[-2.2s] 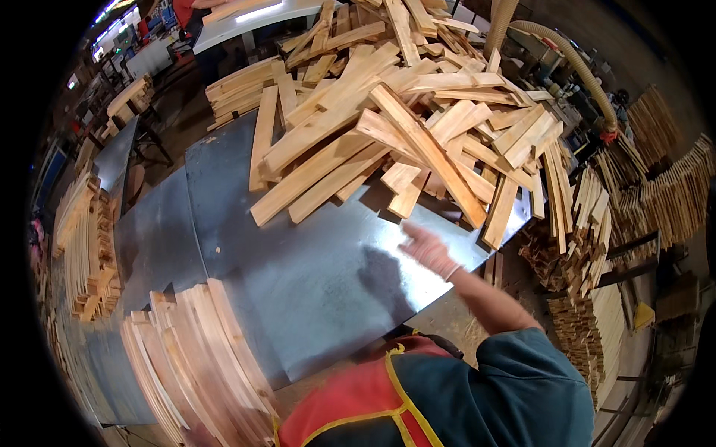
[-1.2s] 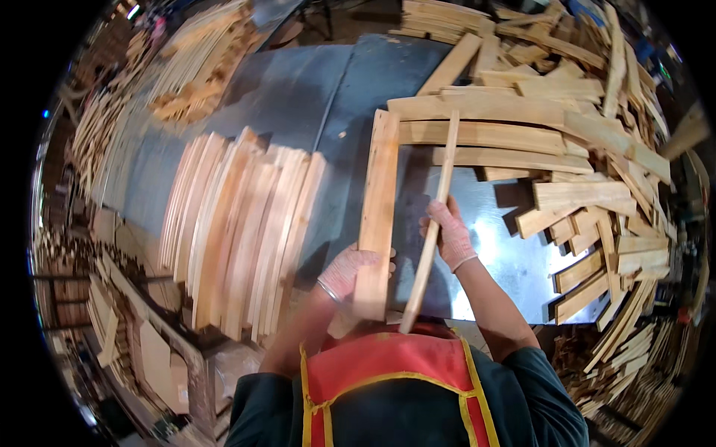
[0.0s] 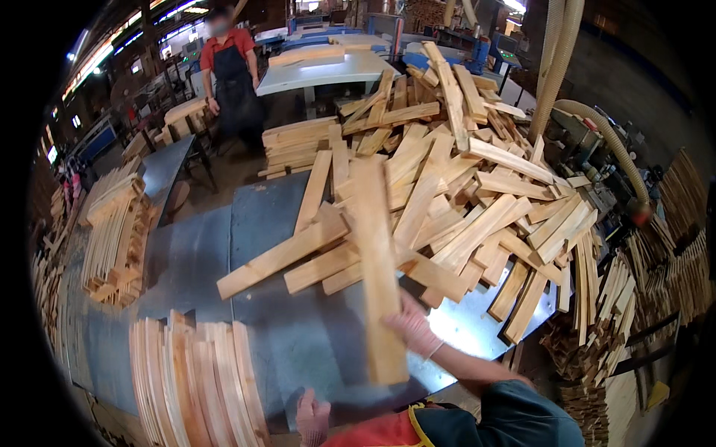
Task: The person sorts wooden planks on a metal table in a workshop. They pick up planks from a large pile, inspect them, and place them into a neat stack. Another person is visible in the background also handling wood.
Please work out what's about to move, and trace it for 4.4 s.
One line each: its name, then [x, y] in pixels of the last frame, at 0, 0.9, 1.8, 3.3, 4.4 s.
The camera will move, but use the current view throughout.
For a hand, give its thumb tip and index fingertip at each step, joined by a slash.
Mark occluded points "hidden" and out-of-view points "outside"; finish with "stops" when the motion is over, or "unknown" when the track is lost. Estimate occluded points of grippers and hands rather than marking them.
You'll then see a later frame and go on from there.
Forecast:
wooden plank with dark edge: [378, 272] [389, 299] [255, 376] [262, 388] hidden
long pale wooden plank: [296, 248] [296, 248] [290, 267] [418, 292] [340, 371]
wide pale wooden plank: [475, 235] [475, 235] [475, 235] [489, 277] [407, 322]
left hand: [324, 406]/[310, 393] [363, 402]/[352, 386] [283, 435]/[261, 420] [398, 400]/[367, 374] [342, 417]/[323, 400]
right hand: [383, 316]/[383, 289] [408, 333]/[389, 319] [342, 270]/[336, 242] [494, 272]/[512, 269] [341, 395]/[341, 392]

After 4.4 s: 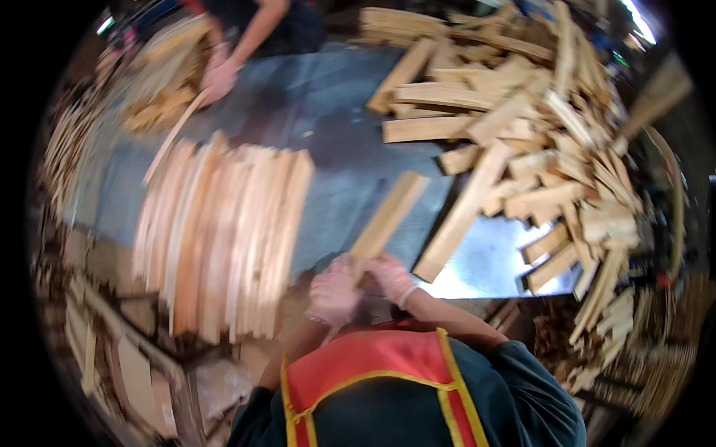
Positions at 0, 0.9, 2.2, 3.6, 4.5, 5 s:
long pale wooden plank: [383, 229] [313, 231] hidden hidden hidden hidden
wide pale wooden plank: [462, 212] [485, 193] [276, 191] hidden hidden hidden
tan wooden plank: hidden [534, 209] [311, 219] hidden hidden hidden
pinkish wooden plank: hidden hidden hidden [517, 257] [447, 257] [312, 219]
left hand: [354, 286]/[342, 262] [444, 276]/[433, 237] [278, 259]/[252, 236] [492, 204]/[491, 166] [429, 312]/[431, 297] [295, 284]/[281, 268]
right hand: [366, 261]/[364, 260] [550, 198]/[549, 203] [322, 258]/[322, 247] [606, 344]/[608, 350] [495, 283]/[494, 266] [539, 232]/[535, 234]

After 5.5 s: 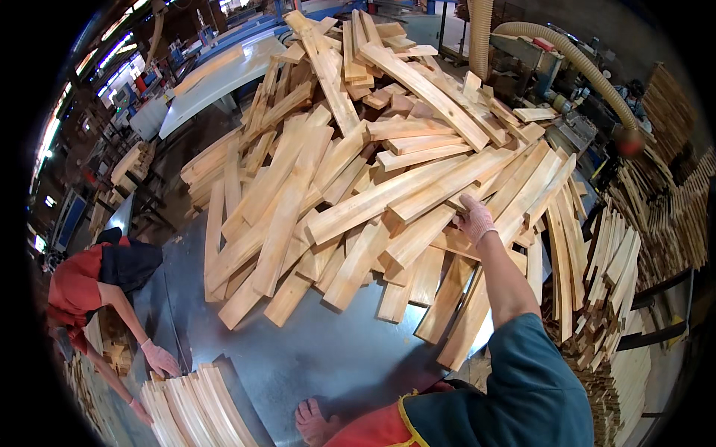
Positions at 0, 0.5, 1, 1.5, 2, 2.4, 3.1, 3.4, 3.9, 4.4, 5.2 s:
broad wooden plank: [439, 221] [421, 309] [360, 362] [314, 405] [255, 402] [200, 410] [201, 433] [210, 425] [211, 425] hidden hidden
golden wooden plank: [470, 313] [470, 313] [470, 313] [470, 313] [470, 313] [470, 313] [470, 313] [372, 376] [382, 359] [272, 385] [232, 407]
light wooden plank: [459, 182] [459, 182] [459, 182] [459, 182] [375, 291] [305, 367] [241, 426] [241, 426] [241, 426] [241, 426] hidden
cream wooden plank: hidden hidden hidden hidden hidden hidden hidden [507, 237] [518, 213] [474, 276] [255, 368]
left hand: [334, 420]/[308, 400] [317, 391]/[294, 370] [351, 417]/[344, 396] outside/[298, 441] outside/[258, 446] outside/[236, 425] outside outside [360, 416]/[339, 384] [296, 440]/[280, 424] [283, 425]/[267, 416]
right hand: [463, 196]/[458, 199] [410, 333]/[412, 331] [361, 388]/[362, 377] [380, 353]/[374, 339] [401, 307]/[382, 279] [310, 377]/[310, 356] [303, 397]/[295, 384] [387, 355]/[383, 335] [500, 240]/[509, 243] [455, 293]/[450, 284] [370, 390]/[365, 375]

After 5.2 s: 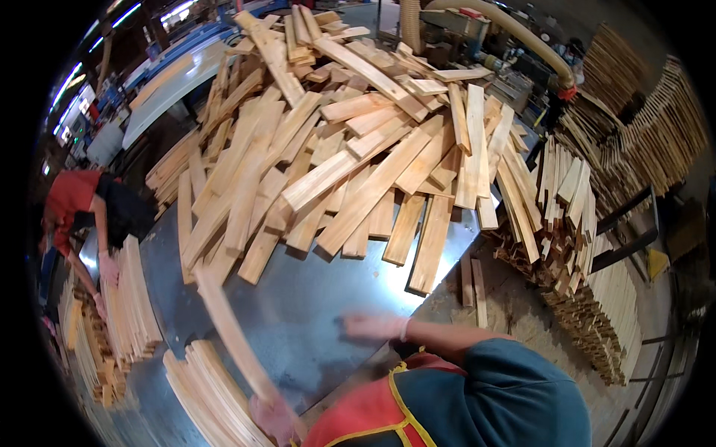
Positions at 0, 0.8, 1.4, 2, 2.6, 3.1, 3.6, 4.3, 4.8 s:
cream wooden plank: [235, 335] [230, 384] [230, 384] hidden hidden hidden hidden hidden hidden
pale wooden plank: [460, 117] [459, 131] [337, 275] [242, 406] [241, 378] [241, 378] hidden hidden hidden
whitish wooden plank: [473, 145] [454, 166] [395, 241] [298, 357] [271, 349] [263, 358] [251, 412] [251, 412] hidden
long pale wooden plank: hidden hidden hidden [455, 141] [455, 141] [436, 140] [307, 212] [303, 318] [303, 322]
orange-tinted wooden plank: hidden hidden hidden hidden [462, 225] [449, 232] [333, 297] [292, 333] [295, 335]
left hand: [277, 400]/[260, 394] [309, 386]/[283, 376] [350, 354]/[324, 330] [286, 438]/[265, 430] [297, 390]/[271, 385] [293, 401]/[270, 394] [306, 383]/[296, 369] [319, 361]/[315, 353] [325, 350]/[309, 348]
right hand: [349, 334]/[341, 322] [459, 150]/[466, 150] [352, 327]/[348, 313] [321, 376]/[323, 366] [481, 173]/[493, 173] [447, 228]/[459, 202] [335, 289]/[315, 284] [361, 394]/[348, 384] [372, 369]/[366, 366]

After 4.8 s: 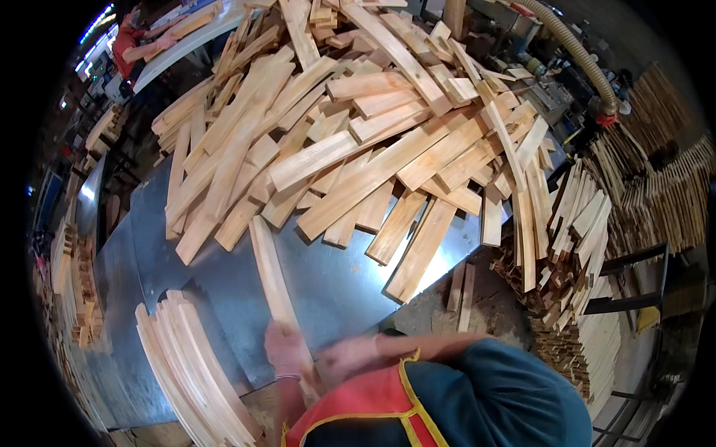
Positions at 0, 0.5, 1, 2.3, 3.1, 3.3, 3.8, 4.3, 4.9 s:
long pale wooden plank: [277, 296] [291, 310] [238, 323] hidden hidden hidden hidden hidden hidden
orange-tinted wooden plank: [266, 306] [268, 311] [206, 351] hidden hidden hidden hidden hidden hidden
long light wooden plank: hidden hidden hidden [510, 155] [492, 168] [355, 191] [268, 333] [220, 307] [232, 328]
brownish wooden plank: hidden hidden hidden [480, 268] [426, 277] [320, 305] [249, 316] hidden hidden
left hand: [293, 329]/[278, 322] [272, 325]/[261, 301] [197, 368]/[208, 355] [371, 329]/[366, 312] [402, 331]/[388, 297] [325, 341]/[321, 323] [271, 332]/[239, 317] [247, 346]/[239, 337] [269, 374]/[237, 370]
right hand: [331, 364]/[328, 358] [290, 303]/[281, 302] [259, 362]/[257, 352] [488, 241]/[522, 233] [427, 304]/[423, 287] [355, 321]/[357, 299] [310, 394]/[304, 366] [517, 188]/[546, 174] [486, 238]/[478, 209]

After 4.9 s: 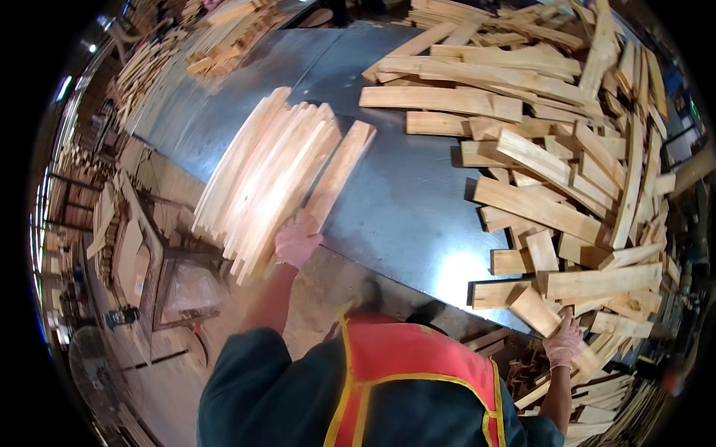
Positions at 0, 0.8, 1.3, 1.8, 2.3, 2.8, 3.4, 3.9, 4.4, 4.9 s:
long light wooden plank: [336, 181] [325, 169] hidden hidden hidden hidden hidden hidden hidden hidden
wide beige wooden plank: hidden [289, 190] [534, 286] [593, 280] [593, 280] [561, 271] [453, 232] [393, 205] [321, 195] [342, 190]
pale knotted wooden plank: hidden [526, 315] [526, 315] [523, 320] [490, 327] [311, 187] [304, 201] [304, 201] hidden hidden
thin white wooden slat: hidden hidden hidden outside [576, 434] [576, 434] hidden hidden hidden hidden
pair of tan wooden planks: hidden hidden hidden [559, 297] [559, 297] [526, 295] [413, 220] [382, 199] [305, 186] [328, 176]
tan wooden plank: hidden hidden hidden hidden hidden hidden [543, 210] [543, 210] [540, 209] [490, 229]
left hand: [319, 239]/[300, 210] [268, 229]/[276, 209] [435, 299]/[466, 266] [504, 318]/[531, 312] [449, 316]/[473, 299] [287, 227]/[286, 195] [389, 266]/[402, 245] [375, 271]/[348, 230] [307, 239]/[293, 210] [379, 265]/[379, 221]
right hand: [553, 335]/[571, 310] [307, 183]/[320, 185] [519, 309]/[514, 298] outside [582, 330]/[588, 325] [568, 274]/[577, 278] [410, 263]/[428, 247] [377, 261]/[378, 244] [513, 205]/[511, 214] [453, 245]/[452, 247]

